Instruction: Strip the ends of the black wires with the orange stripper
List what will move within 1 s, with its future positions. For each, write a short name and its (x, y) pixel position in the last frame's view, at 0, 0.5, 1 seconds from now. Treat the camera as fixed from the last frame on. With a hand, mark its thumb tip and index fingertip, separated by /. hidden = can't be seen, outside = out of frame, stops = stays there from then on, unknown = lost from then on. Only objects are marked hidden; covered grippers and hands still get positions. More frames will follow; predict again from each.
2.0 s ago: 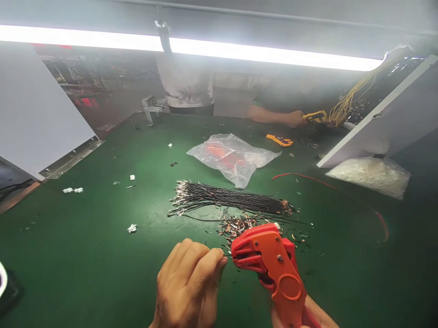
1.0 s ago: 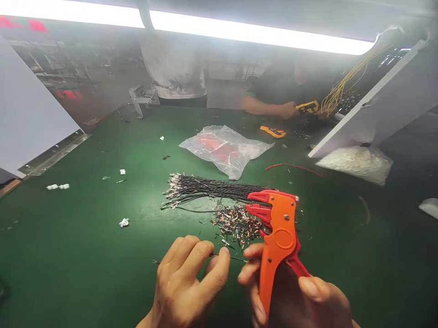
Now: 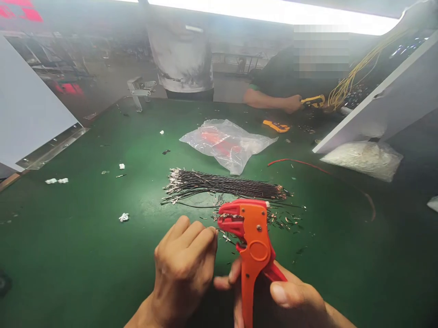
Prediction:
orange and red wire stripper: (255, 246) (263, 236) (261, 230)
thin black wire: (223, 236) (228, 251) (224, 248)
left hand: (212, 237)/(217, 249) (218, 254)/(230, 235) (219, 259)/(229, 247)
right hand: (274, 284)/(233, 275) (276, 276)/(236, 242) (278, 265)/(229, 241)

